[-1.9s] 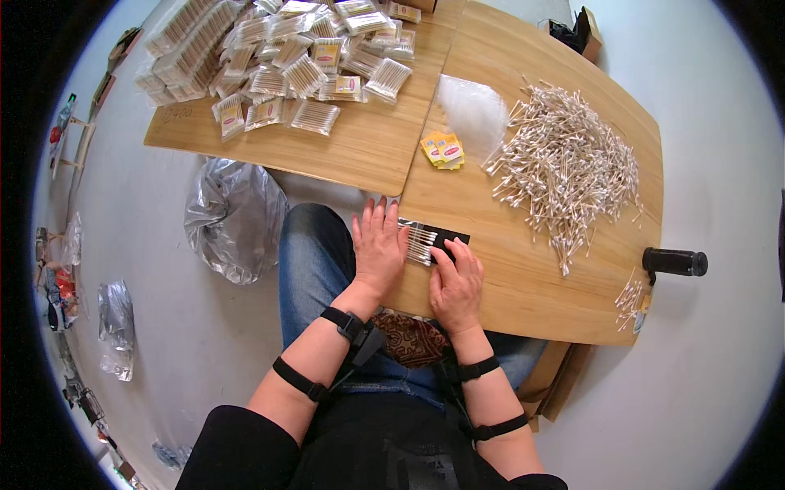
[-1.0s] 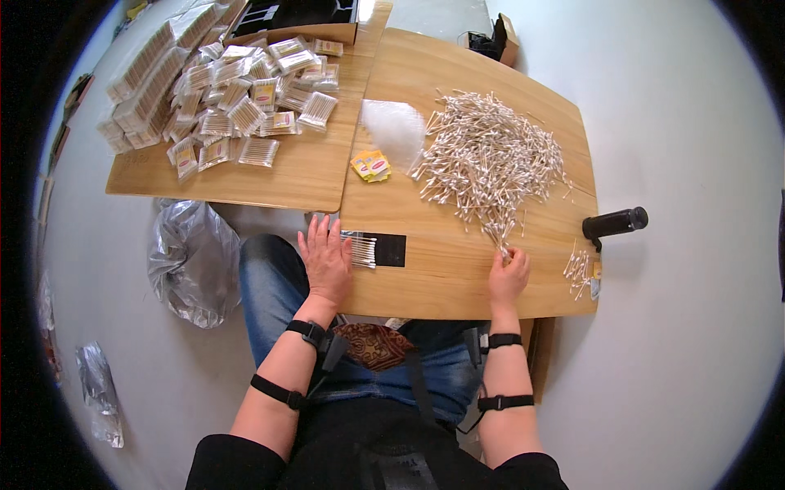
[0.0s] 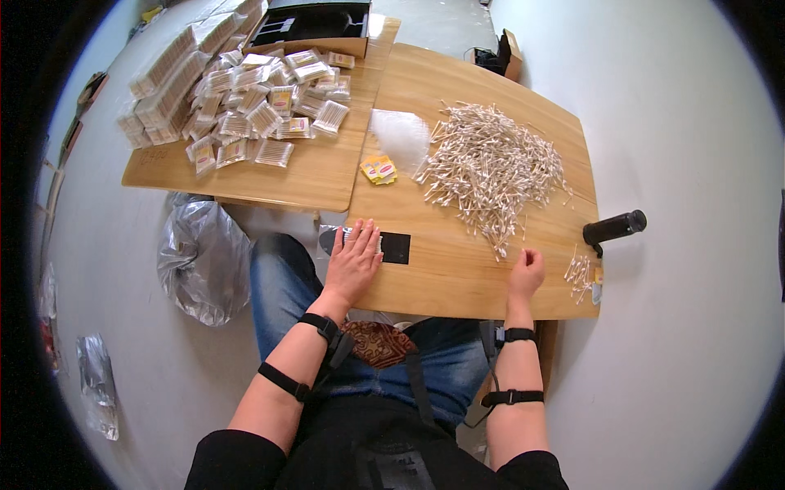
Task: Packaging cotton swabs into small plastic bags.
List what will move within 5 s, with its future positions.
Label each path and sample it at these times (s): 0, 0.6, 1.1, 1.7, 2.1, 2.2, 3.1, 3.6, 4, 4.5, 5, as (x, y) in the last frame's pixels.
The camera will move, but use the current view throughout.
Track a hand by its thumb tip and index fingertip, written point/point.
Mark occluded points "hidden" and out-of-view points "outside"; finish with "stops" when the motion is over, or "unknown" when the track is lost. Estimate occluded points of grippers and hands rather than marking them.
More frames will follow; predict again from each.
row of cotton swabs: (373, 246) (371, 247) (370, 245) (359, 243) (359, 243) (360, 244) (355, 243) (364, 243) stops
single cotton swab: (525, 244) (389, 237) (376, 233) hidden hidden hidden hidden hidden hidden hidden hidden
small clear plastic bag: (328, 239) (328, 239) (328, 239) (338, 242) (342, 242) (344, 243) (346, 240) (336, 240) stops
yellow paper label: hidden hidden hidden hidden hidden hidden hidden (394, 175) (393, 176) (404, 172) (382, 205)
left hand: (378, 255)/(374, 229) (371, 249)/(361, 222) (374, 250)/(364, 223) (338, 235)/(318, 226) (345, 241)/(325, 232) (345, 242)/(325, 232) (345, 236)/(330, 218) (379, 260)/(363, 227) unknown
right hand: (521, 251)/(523, 252) (408, 239)/(409, 237) (387, 238)/(385, 235) (367, 274)/(386, 236) (366, 276)/(381, 239) (365, 276)/(381, 239) (361, 266)/(381, 230) (392, 177)/(408, 173) (396, 173)/(409, 176) (410, 167)/(413, 172) (391, 199)/(393, 200)

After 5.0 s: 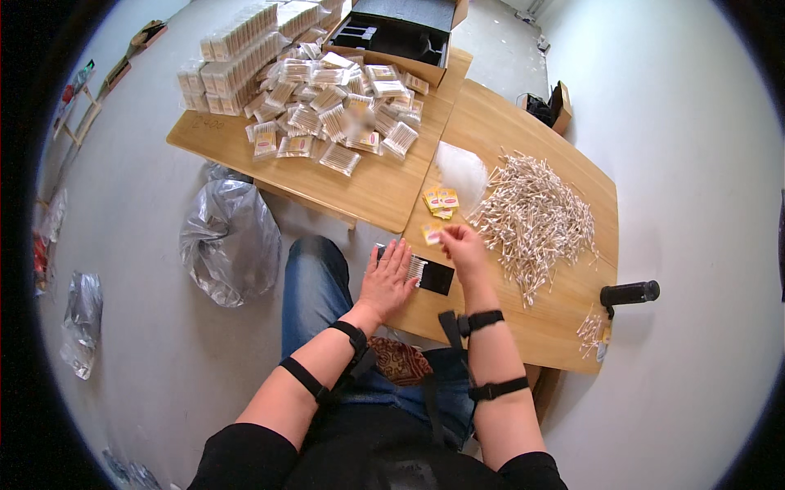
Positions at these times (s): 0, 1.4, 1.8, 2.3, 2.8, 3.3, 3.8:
yellow paper label: (433, 234) hidden hidden (408, 266) stops
small bunch of cotton swabs: hidden hidden (524, 287) (479, 282) (464, 289) (461, 292) (456, 293)
left hand: (415, 279)/(408, 248) (413, 280)/(410, 250) (410, 284)/(420, 255) (447, 303)/(459, 275) (443, 300)/(456, 282) (449, 295)/(458, 269) (445, 279)/(457, 268)
right hand: (442, 230)/(443, 232) (482, 288)/(490, 281) (501, 305)/(525, 293) (477, 307)/(494, 294) (485, 293)/(491, 286) (466, 304)/(477, 290) (469, 306)/(470, 299)

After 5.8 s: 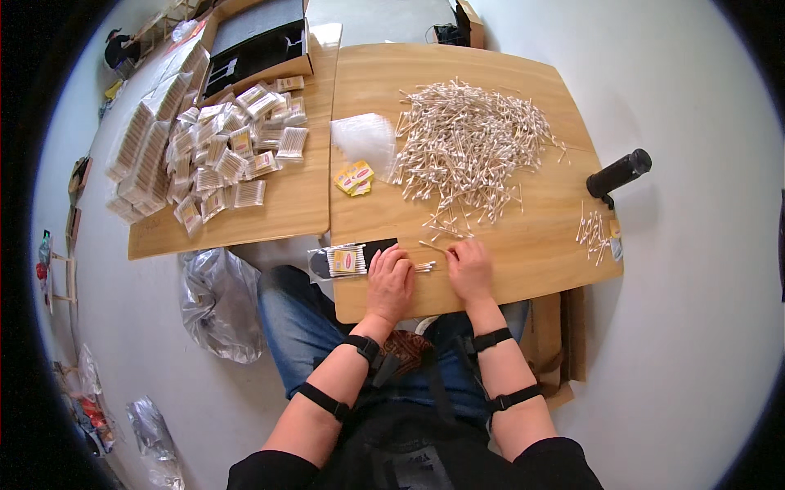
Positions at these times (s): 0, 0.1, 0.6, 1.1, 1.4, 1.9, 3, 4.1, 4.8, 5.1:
left hand: (412, 270)/(410, 264) (412, 268)/(410, 261) (413, 268)/(410, 263) (411, 266)/(406, 247) (413, 267)/(410, 257) (414, 266)/(407, 246) (416, 269)/(414, 253) (420, 268)/(413, 246) stops
right hand: (451, 254)/(456, 252) (440, 258)/(442, 254) (448, 232)/(449, 229) (429, 245)/(429, 241) (449, 232)/(450, 228) (431, 251)/(436, 244) (473, 261)/(477, 259) (437, 238)/(438, 235) (436, 246)/(438, 244) (461, 235)/(467, 232)

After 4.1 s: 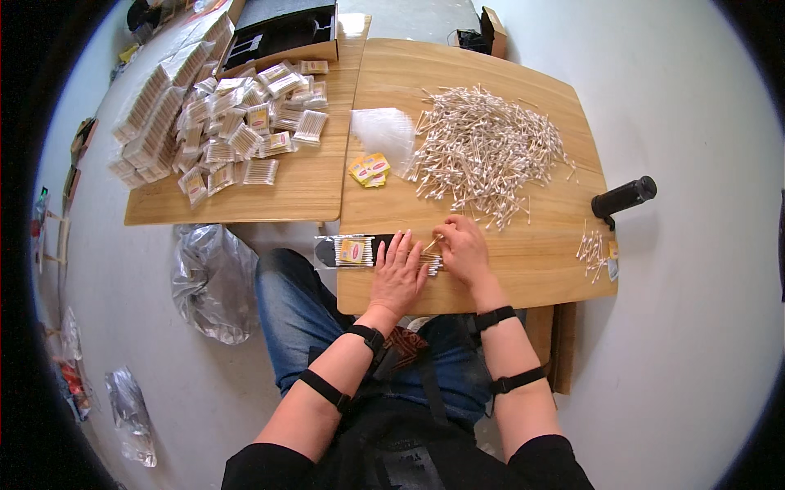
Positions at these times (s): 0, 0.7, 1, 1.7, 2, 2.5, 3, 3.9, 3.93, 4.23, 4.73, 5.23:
left hand: (423, 266)/(418, 244) (421, 264)/(414, 239) (423, 265)/(415, 243) (422, 266)/(417, 248) (422, 264)/(416, 240) (417, 264)/(413, 247) (418, 267)/(413, 244) (421, 278)/(411, 247) (422, 279)/(412, 247) (421, 284)/(412, 251) (425, 284)/(416, 249) (420, 279)/(414, 247)
right hand: (443, 238)/(444, 235) (440, 246)/(443, 245) (465, 238)/(472, 236) (462, 250)/(467, 249) (438, 249)/(440, 245) (457, 245)/(462, 234) (425, 280)/(440, 247) (422, 283)/(433, 250) (422, 283)/(433, 250) (424, 284)/(432, 251) (421, 280)/(427, 249) (449, 277)/(443, 264)

